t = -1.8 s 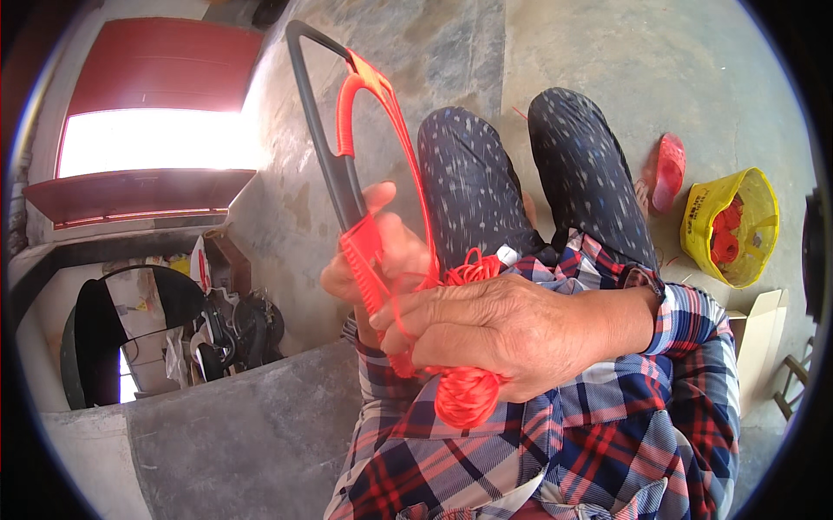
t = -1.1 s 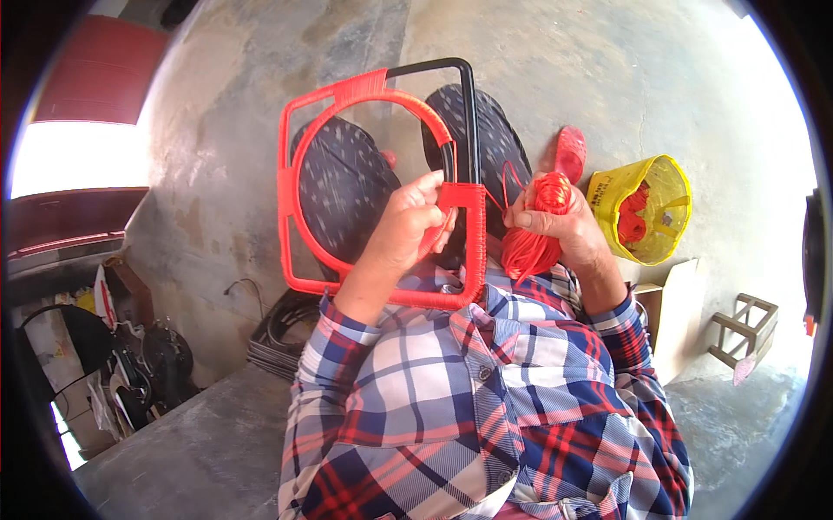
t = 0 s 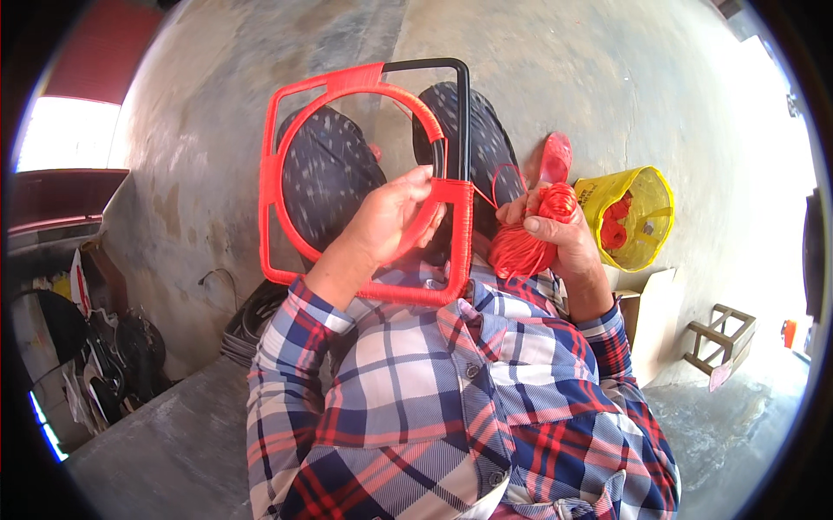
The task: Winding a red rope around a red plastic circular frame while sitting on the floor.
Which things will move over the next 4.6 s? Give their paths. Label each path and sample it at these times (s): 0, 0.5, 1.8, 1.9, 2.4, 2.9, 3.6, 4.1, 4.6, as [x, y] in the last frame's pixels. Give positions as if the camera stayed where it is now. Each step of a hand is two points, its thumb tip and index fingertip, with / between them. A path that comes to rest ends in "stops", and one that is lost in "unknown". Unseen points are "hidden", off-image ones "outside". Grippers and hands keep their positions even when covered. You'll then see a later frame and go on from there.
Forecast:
red and black square frame with inner ring: [366, 182] [354, 195] [356, 197] [358, 195] [359, 193] [356, 194] [358, 191] [353, 196] [363, 188]
bundle of red rope: [535, 233] [652, 215] [440, 152] [421, 166] [398, 160] [549, 177] [531, 201] [724, 213] [505, 253]
left hand: [435, 190]/[450, 176] [422, 197]/[427, 202] [408, 186]/[409, 152] [403, 186]/[398, 147] [419, 212]/[437, 189] [428, 193]/[440, 194] [433, 196]/[433, 193] [421, 184]/[434, 188] [402, 165]/[451, 172]
right hand: [529, 222]/[533, 209] [676, 189]/[663, 185] [469, 168]/[449, 143] [457, 172]/[428, 147] [468, 204]/[474, 173] [605, 161]/[578, 135] [513, 182]/[516, 162] [746, 195]/[735, 181] [482, 251]/[465, 209]

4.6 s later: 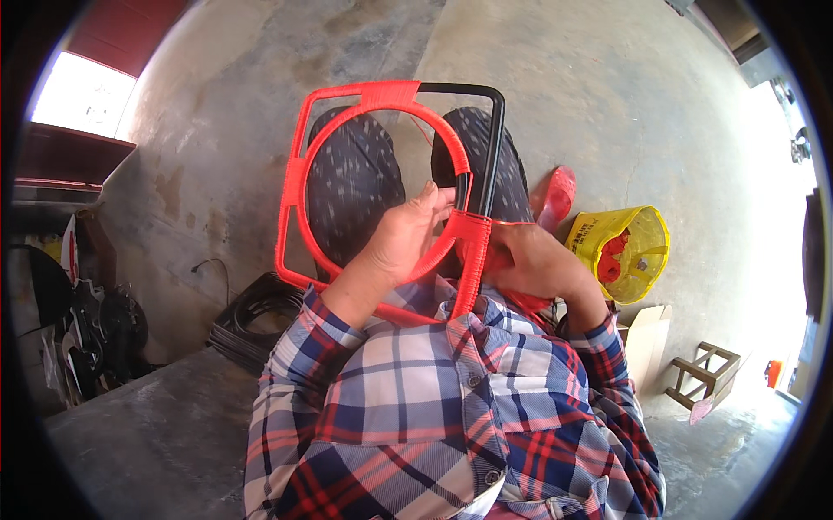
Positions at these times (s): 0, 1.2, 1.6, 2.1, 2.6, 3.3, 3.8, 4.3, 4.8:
bundle of red rope: [514, 276] [586, 240] [588, 240] [546, 270] [523, 217] [539, 226] stops
left hand: [430, 181]/[471, 194] [429, 196]/[439, 186] [449, 208]/[474, 191] [446, 198]/[449, 203] [473, 193]/[479, 195] [304, 138]/[309, 131] [300, 136]/[305, 132] [293, 143]/[307, 132] [299, 133]/[310, 130]
right hand: [492, 272]/[480, 231] [572, 221]/[567, 209] [591, 217]/[576, 190] [537, 263]/[538, 255] [498, 182]/[503, 183] [514, 198]/[509, 182] [518, 201]/[515, 184] [521, 200]/[519, 185] [514, 194]/[524, 179]

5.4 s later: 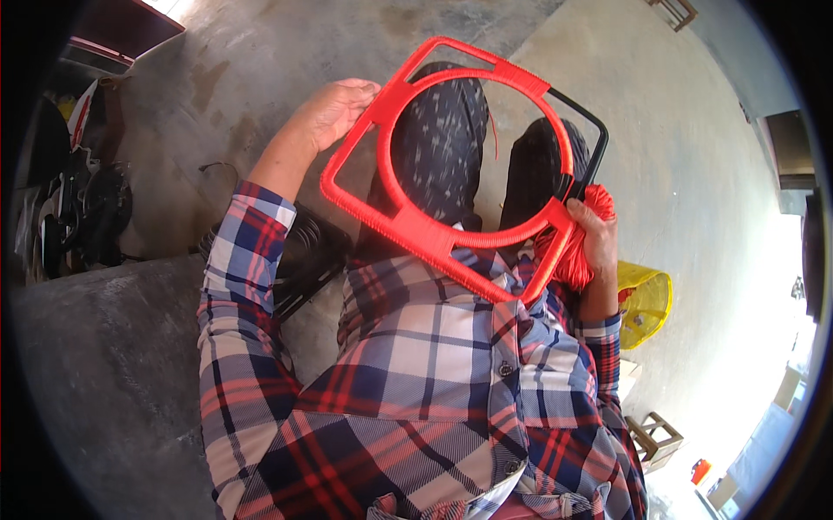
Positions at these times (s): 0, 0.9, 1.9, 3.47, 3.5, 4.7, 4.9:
red and black square frame with inner ring: [469, 164] [456, 164] [453, 164] [455, 171] [457, 169] [456, 166] [450, 165]
bundle of red rope: [581, 239] [559, 232] [654, 313] [513, 172] [515, 174] [643, 259] [704, 321]
left hand: [374, 85]/[389, 89] [542, 172]/[537, 187] [525, 188]/[521, 208] [516, 185]/[531, 190] [516, 186]/[531, 191] [518, 189]/[527, 192] [512, 186]/[521, 192]
right hand: [571, 204]/[572, 203] [543, 198]/[545, 192] [685, 304]/[682, 302] [548, 229]/[559, 208] [547, 230]/[559, 209] [669, 305]/[665, 251] [711, 342]/[710, 299]

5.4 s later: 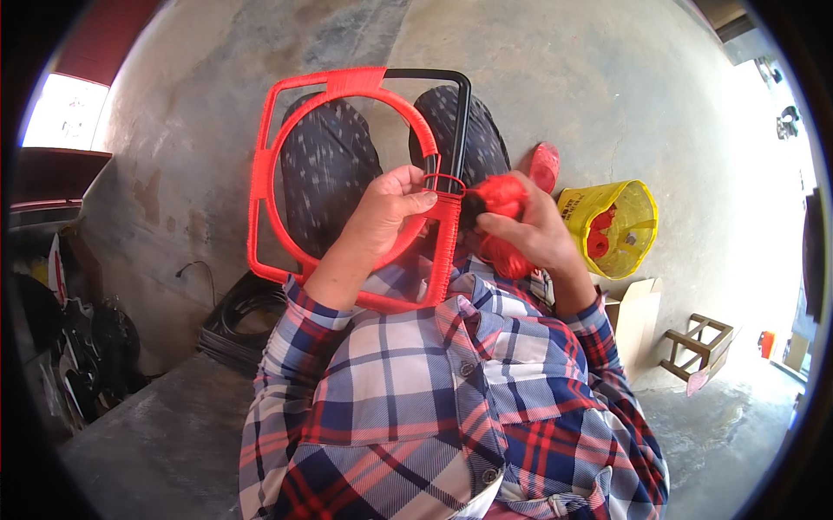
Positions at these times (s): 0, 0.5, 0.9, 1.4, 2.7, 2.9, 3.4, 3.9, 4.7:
bundle of red rope: [502, 221] [587, 207] [677, 218] [544, 250] [529, 218] [615, 219] [507, 226] [514, 236] [420, 172]
left hand: [433, 194]/[437, 183] [426, 185]/[431, 183] [416, 163]/[439, 179] [405, 152]/[435, 167] [403, 163]/[402, 150] [402, 154]/[415, 152] [416, 186]/[447, 169] [406, 184]/[434, 176] [399, 171]/[400, 136]
right hand: [494, 213]/[494, 191] [590, 176]/[583, 170] [702, 211]/[687, 202] [555, 250]/[541, 219] [539, 200]/[537, 197] [627, 194]/[616, 191] [483, 227]/[477, 211] [501, 244]/[510, 231] [428, 177]/[412, 153]

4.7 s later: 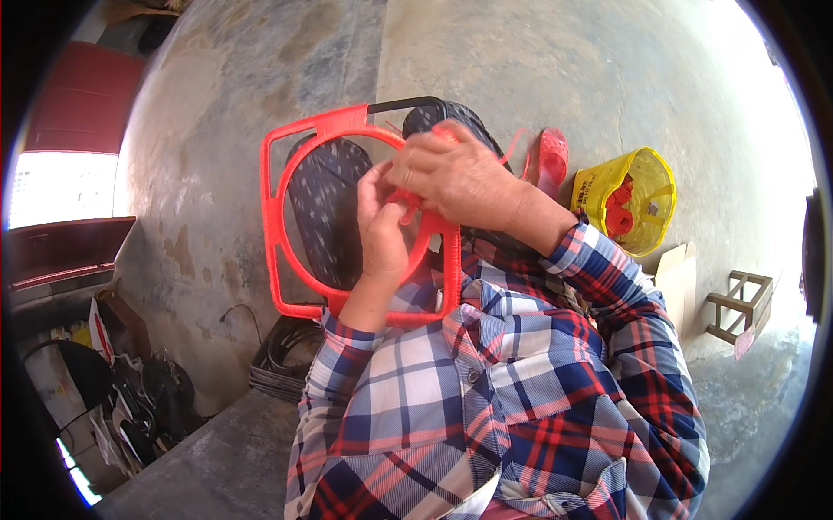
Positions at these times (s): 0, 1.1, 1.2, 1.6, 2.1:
bundle of red rope: [414, 192] [663, 186] [618, 191] [516, 212] [712, 184]
left hand: [393, 196]/[389, 162] [415, 210]/[433, 195] [419, 210]/[432, 191] [427, 211]/[426, 204] [407, 193]/[421, 193]
right hand: [423, 195]/[400, 177] [687, 149]/[669, 134] [626, 145]/[609, 130] [492, 197]/[498, 175] [732, 168]/[729, 168]

